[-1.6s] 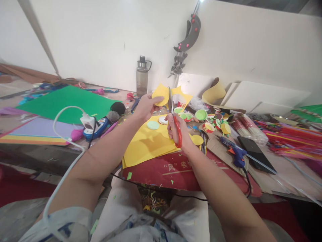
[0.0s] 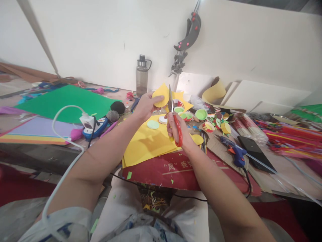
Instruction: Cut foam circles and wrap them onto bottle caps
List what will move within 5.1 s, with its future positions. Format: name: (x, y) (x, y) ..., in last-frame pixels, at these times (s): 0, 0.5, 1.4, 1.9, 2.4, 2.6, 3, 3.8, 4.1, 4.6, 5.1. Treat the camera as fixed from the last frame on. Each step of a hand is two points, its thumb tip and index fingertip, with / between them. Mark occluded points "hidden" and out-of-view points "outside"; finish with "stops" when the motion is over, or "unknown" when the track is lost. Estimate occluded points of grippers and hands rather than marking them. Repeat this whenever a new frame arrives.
yellow foam offcut: (183, 101) (183, 102) (180, 107) (178, 108) (176, 107) (176, 107) (178, 110) (177, 109) (177, 110) (179, 111) (181, 112)

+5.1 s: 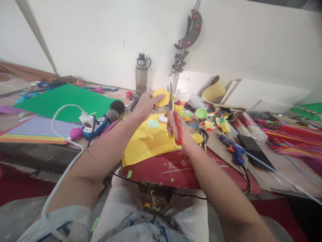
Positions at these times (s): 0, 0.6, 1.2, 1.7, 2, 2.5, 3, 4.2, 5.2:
red and yellow scissors: (176, 121) (176, 121) (176, 122) (175, 122) (175, 120) (175, 120) (175, 120) (174, 120) (157, 138)
large yellow foam circle: (161, 97) (161, 98) (161, 98) (160, 97) (158, 97) (157, 97) (158, 98) (156, 100) (148, 89)
yellow foam offcut: (181, 111) (181, 111) (182, 112) (183, 115) (162, 128) stops
left hand: (169, 96)/(164, 99) (170, 96)/(164, 99) (169, 96)/(164, 99) (168, 94)/(163, 97) (165, 95)/(162, 94) (165, 96)/(160, 94) (166, 97)/(161, 95) (162, 101)/(160, 97) (152, 86)/(148, 86)
right hand: (167, 109)/(167, 119) (168, 110)/(166, 117) (168, 109)/(167, 119) (167, 110)/(166, 120) (167, 108)/(168, 119) (166, 109)/(166, 119) (166, 109)/(167, 120) (165, 109)/(166, 121) (156, 144)/(156, 135)

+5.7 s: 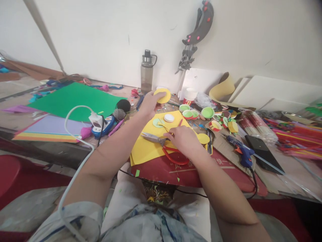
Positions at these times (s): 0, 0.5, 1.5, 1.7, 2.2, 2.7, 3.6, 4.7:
large yellow foam circle: (163, 95) (163, 96) (159, 94) (159, 95) (170, 96) (181, 105) (174, 99) (172, 122)
yellow foam offcut: (164, 126) (167, 130) (120, 194) stops
small yellow foam circle: (203, 138) (203, 138) (203, 138) (203, 138) (203, 138) (203, 138) (203, 138) (194, 111)
left hand: (168, 93)/(164, 93) (170, 95)/(167, 96) (165, 94)/(162, 94) (164, 95)/(163, 94) (176, 103)/(170, 100) (181, 107)/(176, 109) (175, 101)/(169, 102) (172, 120)/(169, 122)
right hand: (165, 133)/(169, 136) (171, 128)/(168, 126) (137, 177)/(130, 175) (132, 216)/(133, 227) (180, 104)/(178, 99) (184, 107)/(180, 114) (199, 122)/(195, 119) (196, 111)/(195, 112)

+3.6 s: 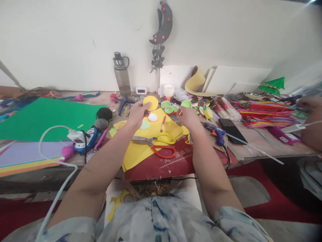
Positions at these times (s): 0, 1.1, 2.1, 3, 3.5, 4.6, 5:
large yellow foam circle: (150, 104) (154, 124) (150, 131) stops
small yellow foam circle: (185, 130) (172, 110) (164, 111) (154, 108) (156, 108) (160, 111) (158, 110)
left hand: (154, 103)/(149, 105) (155, 120)/(153, 122) (162, 110)/(161, 114) (155, 108)/(154, 110) (156, 106)/(155, 109) (160, 111)/(156, 104) (157, 110)/(156, 108)
right hand: (180, 117)/(176, 115) (175, 108)/(174, 109) (166, 112)/(164, 108) (172, 116)/(170, 112) (171, 112)/(168, 112) (158, 115)/(161, 105) (157, 114)/(159, 105)

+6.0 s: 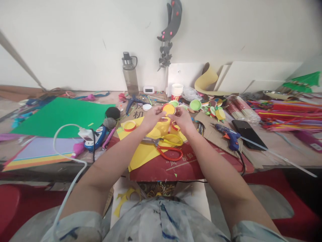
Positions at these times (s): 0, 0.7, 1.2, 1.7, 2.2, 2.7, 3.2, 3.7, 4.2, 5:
large yellow foam circle: (156, 132) (156, 132) (156, 132) (156, 132) (156, 132) (156, 132) (156, 132) (158, 131) (159, 122) (164, 109)
small yellow foam circle: (169, 109) (158, 106) (150, 114) stops
red bottle cap: (169, 110) (158, 107) (150, 116) stops
large white lid with green foam: (196, 105) (196, 105) (196, 105) (196, 105) (196, 105) (195, 104) (161, 100) (146, 101) (155, 106) (160, 108)
red cap with green foam: hidden (181, 108) (181, 108) (174, 110) (167, 112) stops
left hand: (169, 112)/(167, 110) (157, 108)/(156, 106) (149, 114)/(148, 114) (151, 108)/(150, 108) (159, 116)/(160, 112) (156, 111)/(158, 111) (156, 96)/(157, 103) (147, 96)/(147, 96) (152, 100)/(155, 101) (165, 113)/(165, 107)
right hand: (167, 115)/(172, 111) (179, 106)/(180, 106) (179, 112)/(179, 114) unknown

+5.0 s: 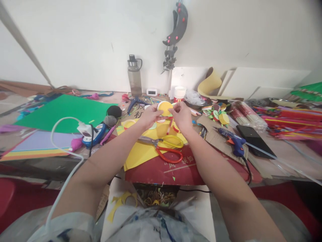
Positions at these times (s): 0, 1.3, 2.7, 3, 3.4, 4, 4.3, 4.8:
red and yellow scissors: (159, 144) (159, 144) (159, 144) (159, 144) (159, 144) (157, 140) (155, 133) (172, 105)
large yellow foam circle: (165, 109) (166, 108) (164, 106) (163, 108) (144, 97) (133, 91) (128, 90) (129, 89)
large white lid with green foam: (161, 106) (164, 103) (160, 130) stops
left hand: (166, 113)/(166, 107) (166, 106)/(166, 104) (167, 107)/(162, 108) (167, 107)/(164, 107) (146, 96)/(143, 95) (134, 89)/(133, 86) (130, 88)/(127, 85) (131, 86)/(128, 85)
right hand: (170, 109)/(173, 109) (170, 107)/(174, 107) (167, 107)/(172, 105) (168, 107)/(170, 107) (158, 135)/(160, 132) (162, 150)/(157, 140) (160, 140)/(157, 131) (166, 111)/(164, 102)

